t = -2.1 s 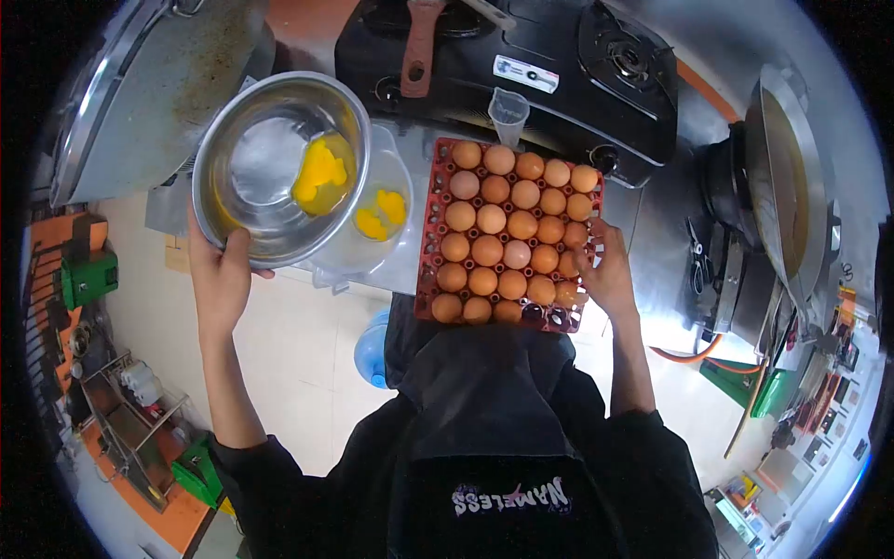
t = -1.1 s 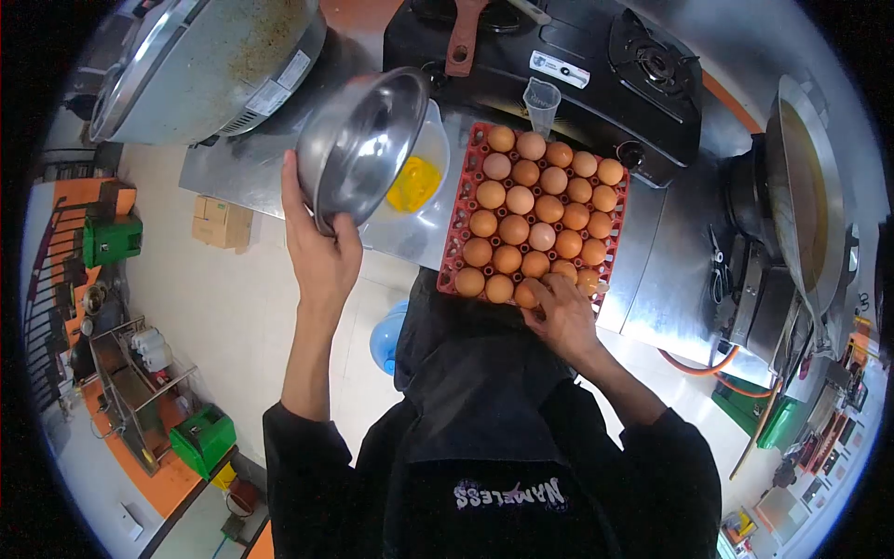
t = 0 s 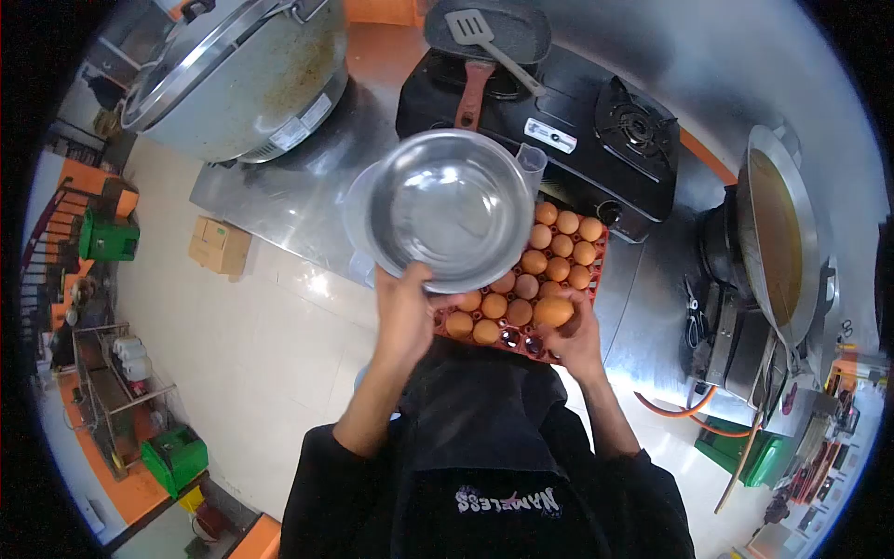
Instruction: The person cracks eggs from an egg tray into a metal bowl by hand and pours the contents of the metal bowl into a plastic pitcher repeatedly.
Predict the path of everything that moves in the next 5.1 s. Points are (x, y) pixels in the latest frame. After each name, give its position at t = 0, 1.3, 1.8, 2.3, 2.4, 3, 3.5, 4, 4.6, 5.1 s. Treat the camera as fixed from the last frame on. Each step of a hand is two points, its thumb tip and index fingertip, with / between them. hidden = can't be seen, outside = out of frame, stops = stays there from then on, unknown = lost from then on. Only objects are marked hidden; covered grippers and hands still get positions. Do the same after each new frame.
metal bowl: (450, 210) (519, 214) (533, 230) (540, 243) (541, 243) (537, 240) (532, 234) (411, 193) (359, 183) (380, 193)
brown egg: (553, 310) (643, 260) (577, 222) (533, 237) (533, 234) (565, 193) (602, 215) (551, 319) (540, 332) (532, 343)
left hand: (427, 263)/(410, 233) (517, 255)/(490, 229) (525, 269)/(494, 238) (522, 279)/(501, 255) (523, 280)/(502, 254) (523, 275)/(511, 251) (507, 271)/(490, 234) (381, 244)/(371, 215) (322, 231)/(299, 171) (346, 249)/(319, 186)
right hand: (543, 324)/(555, 293) (620, 235)/(625, 239) (560, 229)/(569, 206) (520, 244)/(533, 223) (520, 240)/(534, 223) (545, 201)/(563, 171) (587, 227)/(591, 190) (545, 336)/(552, 309) (514, 337)/(527, 309) (521, 315)/(540, 283)

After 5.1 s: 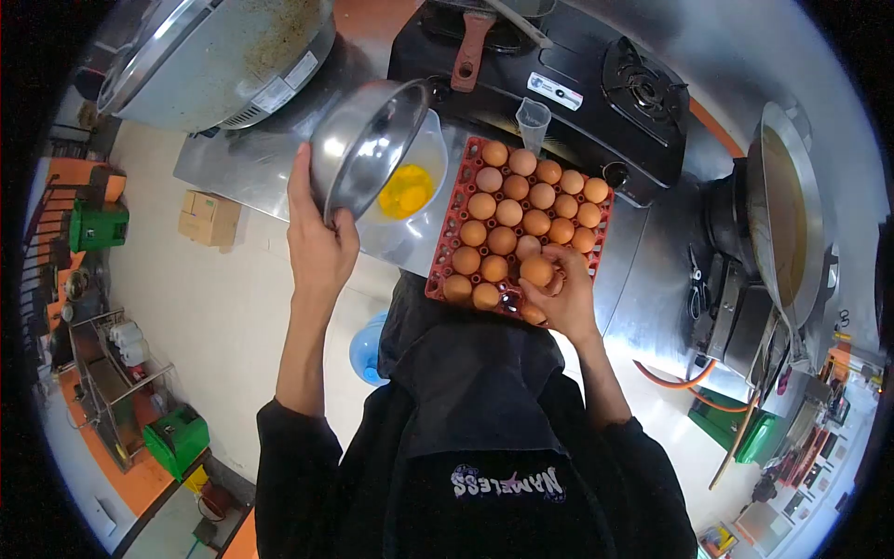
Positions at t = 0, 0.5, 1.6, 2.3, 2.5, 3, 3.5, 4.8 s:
metal bowl: (369, 148) (363, 143) (549, 188) (552, 195) (550, 195) (549, 193) (466, 167) (342, 141)
brown egg: (536, 271) (582, 256) (601, 182) (543, 176) (550, 167) (568, 180) (607, 246) (524, 276)
brown egg: (493, 268) (493, 268) (493, 268) (493, 268) (493, 268) (493, 268) (493, 268) (534, 243)
left hand: (332, 211)/(300, 143) (348, 210)/(304, 161) (539, 231)/(504, 194) (536, 235)/(503, 195) (536, 233)/(501, 196) (532, 230)/(503, 193) (426, 221)/(408, 181) (319, 202)/(277, 148)
right hand: (524, 279)/(545, 246) (597, 238)/(576, 227) (574, 193)/(585, 164) (530, 183)/(553, 166) (540, 175)/(561, 153) (562, 173)/(576, 152) (583, 257)/(594, 224) (534, 261)/(537, 227)

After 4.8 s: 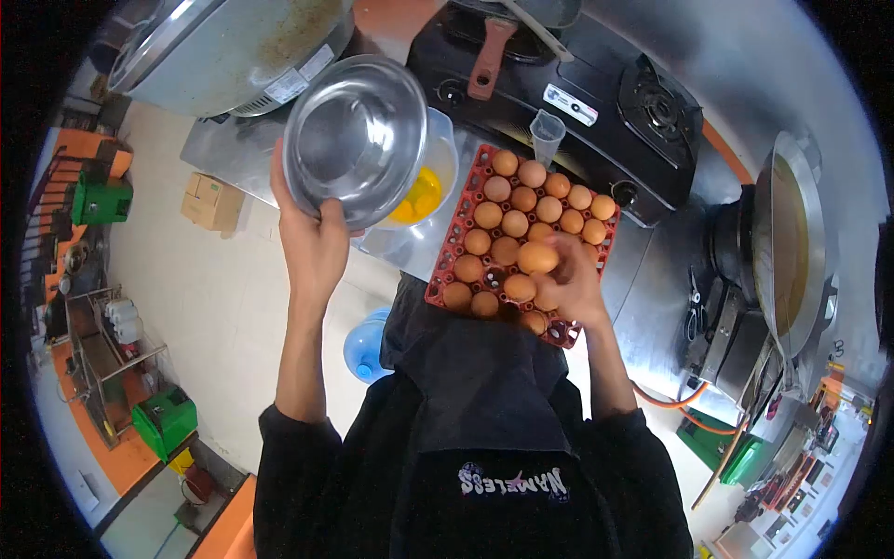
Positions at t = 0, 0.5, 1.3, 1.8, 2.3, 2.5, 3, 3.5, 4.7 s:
metal bowl: (355, 143) (558, 183) (530, 172) (549, 196) (561, 213) (557, 212) (548, 196) (375, 136) (443, 157)
brown egg: (538, 257) (662, 233) (677, 227) (593, 193) (545, 198) (556, 185) (598, 192) (506, 273) (495, 277)
brown egg: (485, 303) (485, 303) (485, 303) (485, 303) (485, 303) (485, 303) (485, 303) (485, 303) (584, 230)
left hand: (326, 203)/(287, 145) (529, 229)/(517, 198) (527, 218)/(508, 190) (537, 237)/(500, 199) (543, 254)/(509, 211) (540, 249)/(512, 211) (524, 231)/(499, 190) (337, 193)/(325, 154) (420, 216)/(392, 181)
right hand: (537, 275)/(543, 242) (644, 210)/(646, 206) (650, 195)/(654, 197) (575, 194)/(589, 170) (530, 202)/(550, 183) (538, 189)/(562, 166) (582, 190)/(588, 167) (500, 287)/(500, 264) (584, 225)/(581, 210)

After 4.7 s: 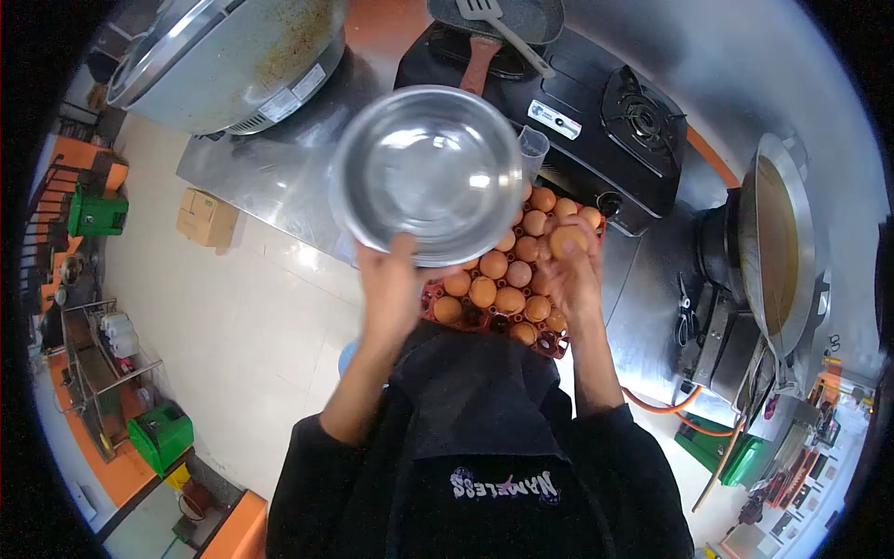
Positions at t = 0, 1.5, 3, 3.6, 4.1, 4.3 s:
metal bowl: (429, 176) (551, 226) (421, 168) (328, 161) (353, 163) (345, 153)
brown egg: (567, 242) (536, 222) (548, 274) (537, 287) stops
brown egg: (455, 282) (455, 282) (455, 282) (455, 282) (461, 280) (489, 253)
left hand: (408, 233)/(381, 200) (528, 266)/(501, 220) (384, 218)/(373, 182) (287, 203)/(270, 150) (305, 207)/(291, 131) (316, 215)/(278, 162)
right hand: (567, 238)/(565, 222) (520, 226)/(534, 208) (540, 286)/(545, 253) (463, 290)/(453, 275) (465, 297)/(463, 260) (491, 266)/(495, 225)

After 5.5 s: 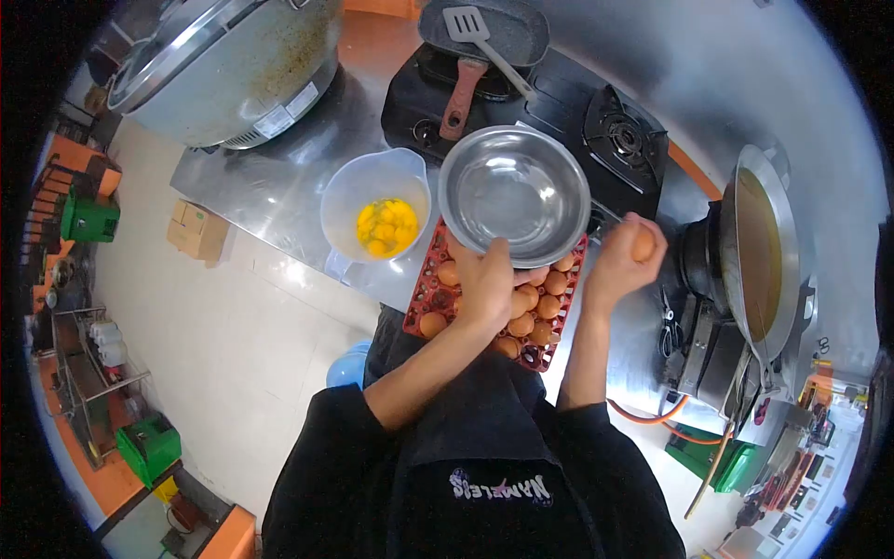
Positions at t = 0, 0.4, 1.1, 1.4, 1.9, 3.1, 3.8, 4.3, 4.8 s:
metal bowl: (514, 197) (524, 204) (525, 235) (520, 233) (520, 234) (502, 216) (317, 172) (346, 182) (431, 185)
brown egg: (641, 243) (619, 232) (518, 225) (508, 226) (504, 227) (550, 205) (435, 296) stops
brown egg: (433, 324) (433, 324) (433, 324) (433, 324) (433, 324) (433, 324) (433, 324) (432, 320) (534, 251)
left hand: (506, 238)/(479, 212) (506, 241)/(494, 217) (510, 273)/(480, 235) (506, 273)/(478, 236) (503, 272)/(471, 233) (483, 255)/(464, 219) (285, 217)/(276, 185) (304, 223)/(292, 149) (410, 243)/(380, 202)
right hand: (633, 217)/(639, 220) (607, 208)/(613, 210) (503, 231)/(519, 205) (494, 234)/(509, 205) (492, 234)/(510, 210) (533, 212)/(541, 186) (441, 310)/(434, 292) (443, 333)/(427, 305) (523, 255)/(532, 224)

